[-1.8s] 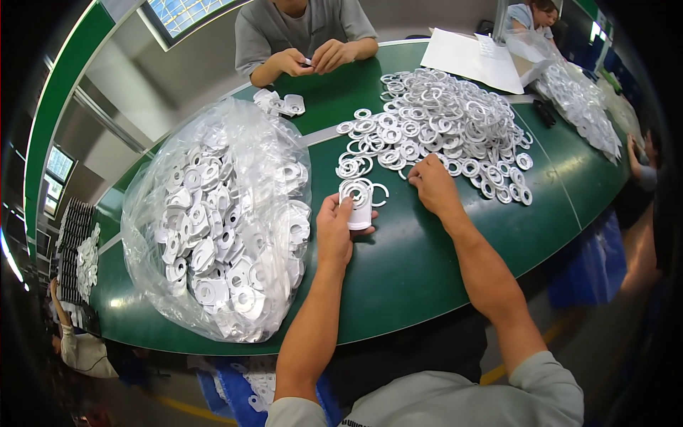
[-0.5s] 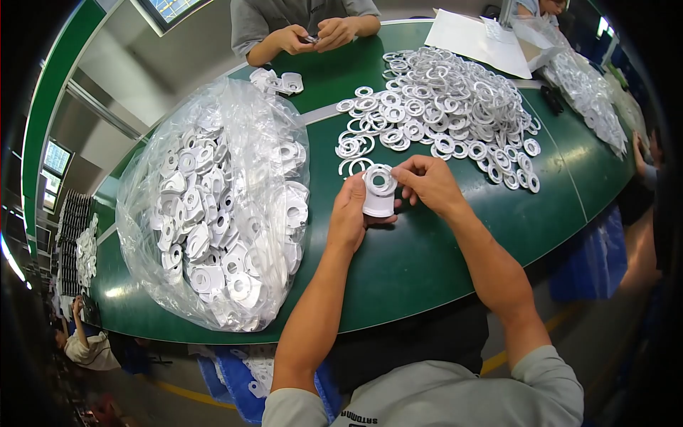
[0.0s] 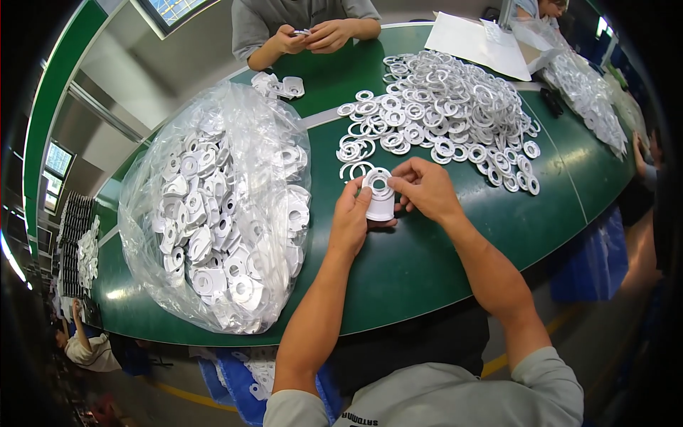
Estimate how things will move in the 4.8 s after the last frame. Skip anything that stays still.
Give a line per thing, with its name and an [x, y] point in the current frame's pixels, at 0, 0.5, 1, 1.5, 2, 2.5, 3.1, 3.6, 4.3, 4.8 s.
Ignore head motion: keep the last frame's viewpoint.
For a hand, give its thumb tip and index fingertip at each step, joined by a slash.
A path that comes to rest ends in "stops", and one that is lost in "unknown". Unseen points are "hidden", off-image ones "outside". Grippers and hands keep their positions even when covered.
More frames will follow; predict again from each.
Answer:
white plastic plate with round hole: [379, 197] [380, 194] [376, 205] [375, 200] [369, 196] [375, 197] [362, 198] [360, 195] [372, 206] [371, 206]
left hand: [366, 185]/[375, 180] [373, 190]/[374, 175] [365, 186]/[376, 179] [377, 195]/[375, 182] [380, 201]/[370, 180] [382, 208]/[377, 177] [372, 201]/[363, 182] [367, 197]/[360, 183] [375, 198]/[374, 196] [371, 199]/[370, 196]
right hand: [389, 182]/[394, 177] [379, 197]/[391, 183] [394, 190]/[393, 197] [393, 194]/[390, 192] [391, 195]/[382, 177] [396, 194]/[394, 195] [385, 198]/[369, 179] [384, 197]/[375, 179] [383, 192]/[387, 187] [383, 194]/[389, 194]

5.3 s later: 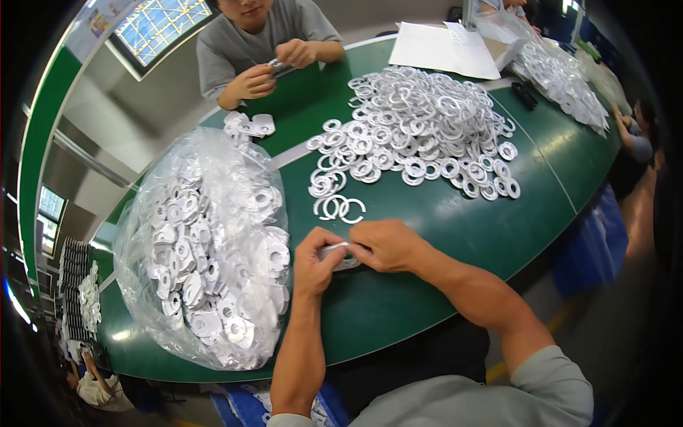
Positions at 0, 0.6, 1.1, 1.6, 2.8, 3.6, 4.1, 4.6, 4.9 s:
white plastic plate with round hole: [340, 256] [276, 389] hidden hidden hidden hidden hidden hidden hidden
white plastic plate with round hole: hidden hidden hidden [198, 285] [354, 217] [366, 211] [337, 222] [306, 221] [311, 221]
white C-shaped plastic ring: [352, 210] [352, 210] [352, 210] [352, 210] hidden hidden hidden [352, 210] [365, 219]
white plastic washer ring: hidden hidden hidden hidden [503, 170] [380, 201] [334, 210] [303, 211] [308, 211]
left hand: [341, 248]/[339, 245] [269, 383]/[266, 375] [184, 330]/[174, 322] [207, 290]/[188, 278] [354, 206]/[340, 196] [362, 225]/[355, 198] [334, 220]/[332, 208] [305, 219]/[301, 206] [310, 218]/[305, 207]
right hand: [350, 249]/[357, 245] [368, 200]/[374, 207] [370, 199]/[377, 210] [371, 186]/[378, 194] [497, 170]/[497, 167] [388, 191]/[390, 193] [361, 192]/[365, 190] [350, 221]/[359, 199] [365, 196]/[375, 190]

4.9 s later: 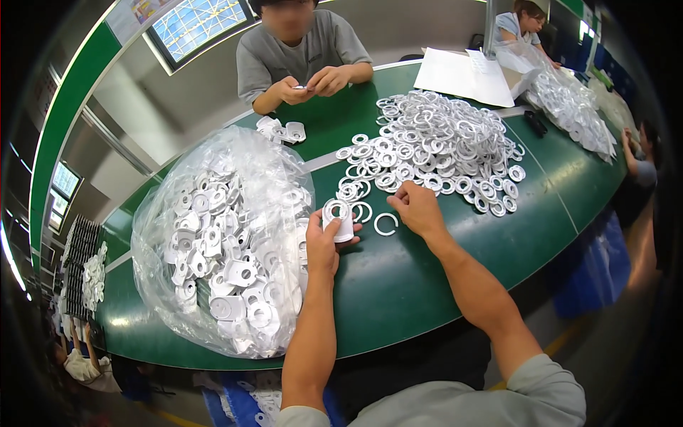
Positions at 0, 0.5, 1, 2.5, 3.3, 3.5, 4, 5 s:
white plastic plate with round hole: [338, 221] [335, 221] [360, 225] [366, 227] [371, 230] [370, 231] [373, 223] [366, 231]
white C-shaped plastic ring: [386, 224] [384, 220] [392, 214] [368, 213] [372, 218] [371, 219] [374, 216] [368, 224]
white plastic washer ring: [336, 211] [333, 212] [358, 214] hidden hidden hidden hidden hidden
left hand: [338, 217]/[333, 207] [338, 219]/[333, 210] [360, 224]/[358, 212] [345, 212]/[365, 208] [355, 214]/[369, 209] [360, 218]/[370, 209] [368, 224]/[365, 199] [358, 221]/[364, 213]
right hand: [388, 203]/[397, 199] [385, 219]/[389, 213] [392, 209]/[397, 218] [383, 206]/[384, 210] [382, 212]/[391, 215] [381, 214]/[389, 214] [371, 232]/[386, 224] [381, 224]/[380, 227]

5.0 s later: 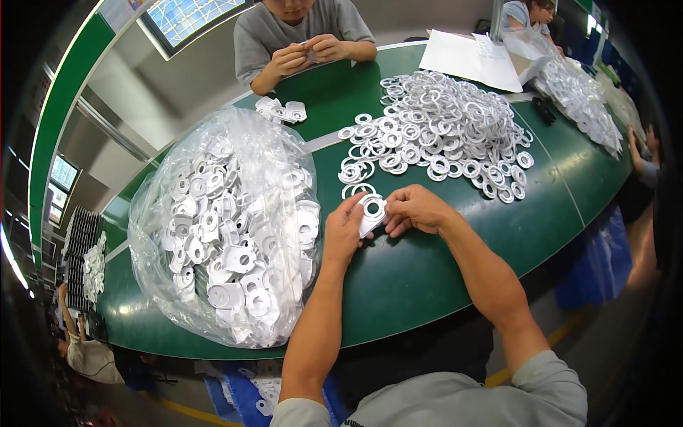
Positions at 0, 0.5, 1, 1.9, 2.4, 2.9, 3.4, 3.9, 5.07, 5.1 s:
white plastic plate with round hole: hidden hidden hidden hidden [202, 285] [363, 224] [374, 225] [352, 217] [347, 210] [346, 211]
white C-shaped plastic ring: hidden hidden hidden hidden hidden hidden [364, 194] [364, 194] [381, 192] [381, 190]
white plastic washer ring: hidden hidden hidden hidden hidden hidden [395, 169] [347, 207] [340, 201] [340, 200]
left hand: [362, 204]/[367, 196] [368, 205]/[368, 198] [370, 208]/[372, 210] [228, 355]/[223, 347] [194, 283]/[183, 271] [362, 210]/[356, 198] [359, 205]/[368, 205] [343, 208]/[342, 194] [335, 201]/[345, 196] [336, 201]/[345, 197]
right hand: [386, 208]/[385, 210] [389, 202]/[378, 188] [380, 200]/[384, 201] [391, 174]/[395, 188] [410, 157]/[413, 172] [405, 178]/[404, 171] [398, 182]/[400, 176] [383, 195]/[380, 189] [382, 188]/[385, 183] [383, 185]/[386, 182]

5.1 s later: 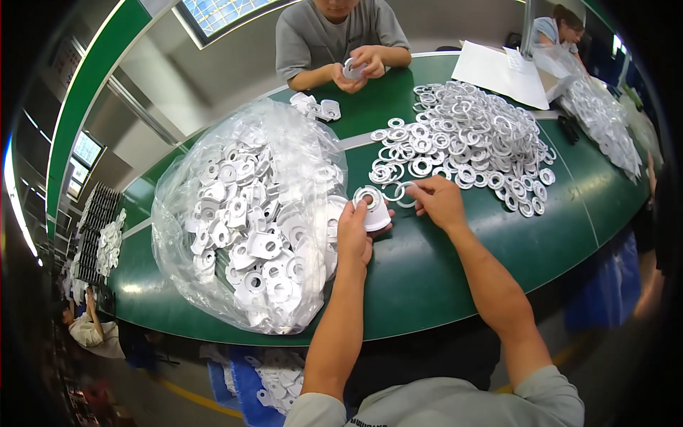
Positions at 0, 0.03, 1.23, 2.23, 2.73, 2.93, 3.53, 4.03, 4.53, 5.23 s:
white plastic plate with round hole: [372, 209] [372, 209] [397, 215] [398, 216] [388, 218] [394, 224] [391, 219] [383, 224] [380, 233] hidden
white C-shaped plastic ring: [407, 194] [407, 192] [397, 201] [399, 208] [390, 207] [397, 215] hidden hidden hidden hidden
left hand: [362, 199]/[371, 195] [363, 199]/[371, 196] [378, 200]/[397, 199] [394, 214]/[398, 207] [377, 207]/[384, 198] [380, 210]/[391, 204] [396, 221]/[391, 200] [386, 220]/[385, 207] [381, 215]/[382, 217] [257, 261]/[265, 243]
right hand: [408, 190]/[411, 186] [409, 188]/[412, 185] [407, 195]/[412, 202] [397, 223]/[407, 212] [400, 210]/[400, 211] [408, 206]/[407, 213] [406, 213]/[406, 216] [396, 214]/[389, 202] [385, 209]/[397, 213] [432, 171]/[431, 183]

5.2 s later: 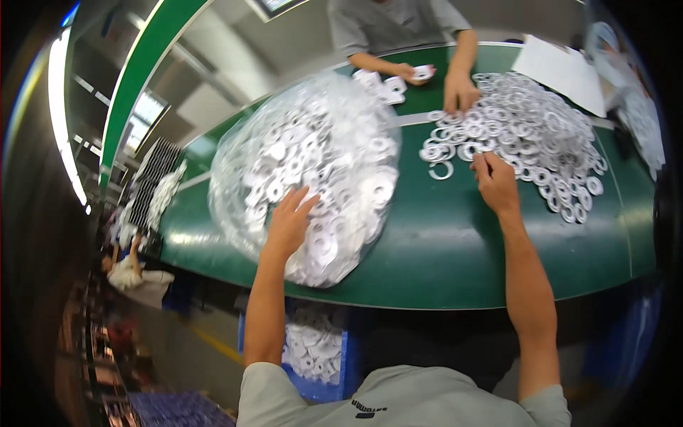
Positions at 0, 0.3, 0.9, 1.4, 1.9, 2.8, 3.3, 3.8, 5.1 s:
white plastic plate with round hole: hidden [286, 190] [442, 193] [416, 177] [414, 178] [440, 189] [440, 192] [443, 188] [435, 187]
white C-shaped plastic ring: [441, 169] [441, 169] [441, 169] [441, 169] [453, 169] [442, 178] [441, 180] [446, 181] hidden
white plastic washer ring: hidden [489, 161] [475, 164] [412, 167] [410, 168] hidden hidden hidden hidden
left hand: [304, 218]/[314, 203] [287, 192]/[285, 180] [441, 187]/[443, 173] [410, 169]/[416, 161] [408, 169]/[417, 165] [425, 170]/[443, 175] [433, 177]/[444, 176] [438, 182]/[439, 165] [441, 198]/[438, 175]
right hand: [478, 156]/[477, 169] [515, 139]/[513, 149] [482, 165]/[484, 165] [463, 168]/[468, 166] [465, 166]/[463, 165] [456, 173]/[457, 175] [452, 179]/[458, 175] [441, 196]/[455, 186] [451, 195]/[452, 188]

